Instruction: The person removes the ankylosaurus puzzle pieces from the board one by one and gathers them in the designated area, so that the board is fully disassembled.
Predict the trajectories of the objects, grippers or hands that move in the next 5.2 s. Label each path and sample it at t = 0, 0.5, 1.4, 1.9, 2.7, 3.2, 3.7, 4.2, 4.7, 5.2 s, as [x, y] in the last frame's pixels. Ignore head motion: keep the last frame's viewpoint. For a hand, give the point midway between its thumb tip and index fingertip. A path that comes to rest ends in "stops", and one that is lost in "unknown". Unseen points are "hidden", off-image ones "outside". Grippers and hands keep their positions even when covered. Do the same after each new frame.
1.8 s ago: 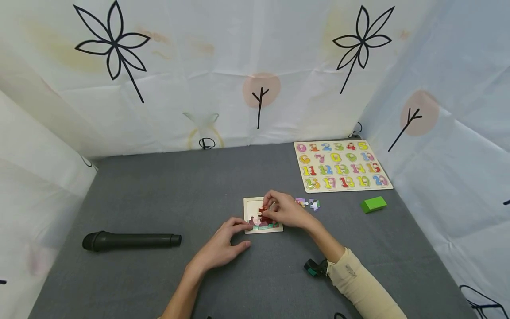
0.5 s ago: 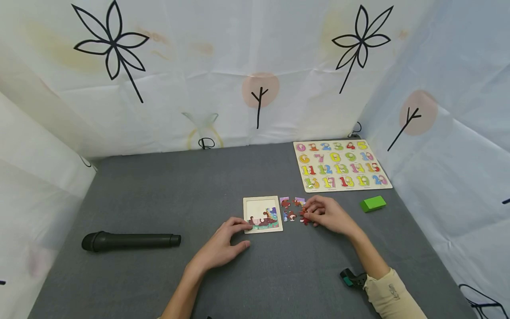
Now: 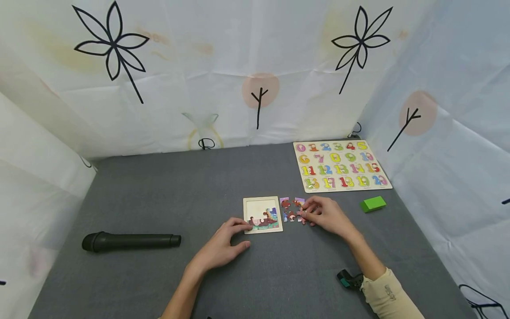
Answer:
blue and brown edge puzzle piece: [272, 213] [272, 213] [270, 213] [270, 213] [277, 213] [299, 216] [314, 216] stops
left hand: [250, 237] [251, 237] [258, 239] [258, 240] [259, 240] [258, 239] [252, 239] [251, 245] [251, 245] [257, 246]
right hand: [302, 213] [299, 214] [266, 215] [266, 215] [275, 211] [295, 212] [311, 212] [312, 215] [310, 215] [293, 215]

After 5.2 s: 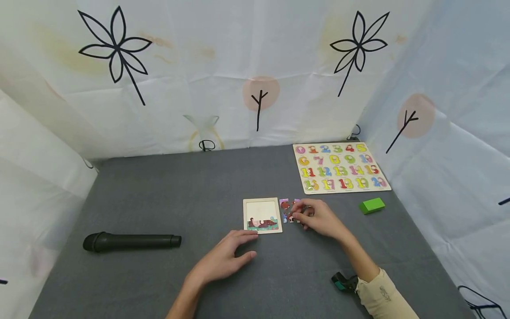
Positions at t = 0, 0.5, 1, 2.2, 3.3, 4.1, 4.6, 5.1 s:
green and dark red corner puzzle piece: [252, 224] [252, 224] [252, 224] [256, 224] [288, 234] stops
left hand: [256, 247] [261, 249] [260, 251] [260, 252] [261, 252] [262, 253] [264, 252] [271, 255]
right hand: [292, 216] [266, 221] [251, 223] [254, 220] [287, 230] [288, 231] [277, 228] [259, 223]

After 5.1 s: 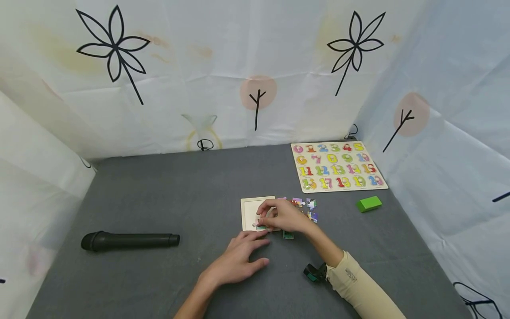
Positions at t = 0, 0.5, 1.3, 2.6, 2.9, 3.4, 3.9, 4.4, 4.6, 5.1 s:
pink, brown and green edge puzzle piece: [260, 224] [259, 223] [260, 223] [269, 222] [282, 221] [299, 229] [300, 233] stops
left hand: [269, 253] [273, 254] [274, 254] [275, 253] [273, 254] [273, 253] [274, 252] [262, 249] [257, 246] [251, 244]
right hand: [258, 222] [256, 225] [256, 226] [266, 220] [278, 221] [296, 228] [296, 232] [296, 232] [295, 231] [279, 225]

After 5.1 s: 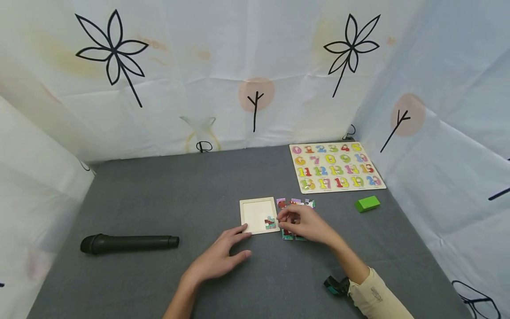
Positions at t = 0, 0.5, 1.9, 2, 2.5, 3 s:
teal and brown corner puzzle piece: [270, 223] [269, 222] [274, 221] [277, 223] [292, 225] [308, 229]
right hand: [278, 226] [266, 223] [271, 225] [273, 227] [288, 229] [305, 230]

